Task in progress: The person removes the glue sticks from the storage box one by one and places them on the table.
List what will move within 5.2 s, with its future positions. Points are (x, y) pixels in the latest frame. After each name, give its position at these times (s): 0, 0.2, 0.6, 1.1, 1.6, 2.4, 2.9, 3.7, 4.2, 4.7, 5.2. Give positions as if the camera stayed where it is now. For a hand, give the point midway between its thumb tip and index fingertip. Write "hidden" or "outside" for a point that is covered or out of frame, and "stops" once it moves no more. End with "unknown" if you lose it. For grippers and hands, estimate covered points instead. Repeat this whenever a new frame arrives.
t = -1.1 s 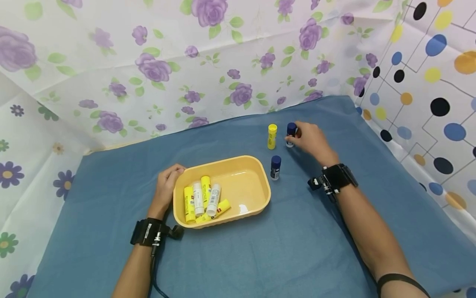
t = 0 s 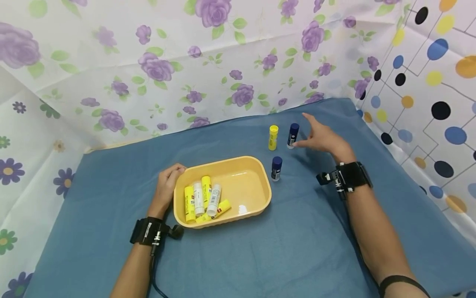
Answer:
right hand: (294, 129) (298, 124) (299, 126) (293, 128) (281, 134) (268, 151) (266, 153) (265, 155) (270, 150) (284, 137) (290, 132)

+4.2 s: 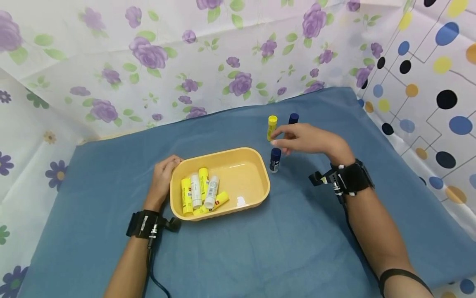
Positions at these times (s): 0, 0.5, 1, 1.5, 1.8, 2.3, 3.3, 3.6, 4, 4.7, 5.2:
white glue stick: (211, 192) (211, 192) (211, 192) (211, 192) (211, 192) (211, 192) (211, 192) (211, 192) (210, 196) (220, 186) (234, 163)
right hand: (268, 142) (284, 128) (290, 123) (291, 123) (291, 123) (283, 128) (239, 160) (217, 179) (210, 190) (223, 187) (234, 166)

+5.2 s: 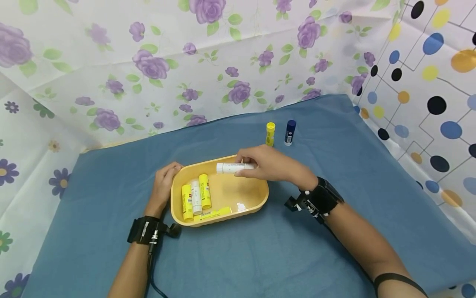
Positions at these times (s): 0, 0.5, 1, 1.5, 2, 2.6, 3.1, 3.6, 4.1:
white glue stick: (234, 168) (243, 166) (265, 148) (289, 136) (301, 139) (305, 149) stops
yellow plastic storage box: (219, 190) (219, 190) (219, 190) (219, 190) (219, 190) (219, 190) (219, 190) (219, 192) (207, 189)
left hand: (181, 169) (181, 169) (181, 169) (181, 169) (181, 169) (181, 170) (180, 169) (182, 172) (171, 173)
right hand: (233, 171) (239, 165) (257, 145) (280, 131) (292, 137) (294, 147) (281, 129) (229, 163) (230, 157)

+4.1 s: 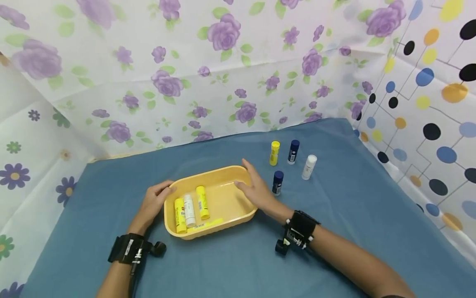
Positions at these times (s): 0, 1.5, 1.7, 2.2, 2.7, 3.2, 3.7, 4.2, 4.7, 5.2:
yellow glue stick: (202, 203) (202, 203) (202, 203) (202, 208) (201, 207) (207, 206) (208, 206) (196, 191) (173, 183) (164, 177)
left hand: (178, 185) (199, 190) (202, 191) (202, 195) (204, 196) (212, 193) (212, 194) (197, 183) (174, 176) (161, 171)

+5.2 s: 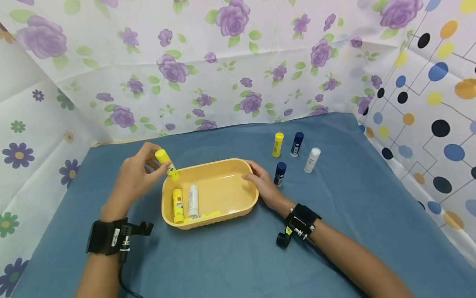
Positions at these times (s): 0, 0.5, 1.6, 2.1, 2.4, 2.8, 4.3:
yellow glue stick: (167, 165) (139, 166) (141, 170) stops
left hand: (165, 158) (141, 160) (139, 165) (138, 158) (151, 159) (167, 165) (188, 182)

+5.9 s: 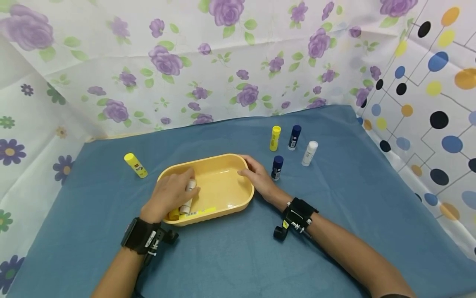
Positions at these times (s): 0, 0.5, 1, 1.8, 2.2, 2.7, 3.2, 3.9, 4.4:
white glue stick: (188, 196) (190, 195) (191, 193) (193, 192) (193, 192) (193, 192) (192, 192) (192, 184) (194, 179)
left hand: (196, 184) (199, 181) (200, 180) (200, 179) (200, 180) (200, 181) (199, 179) (197, 172) (197, 171)

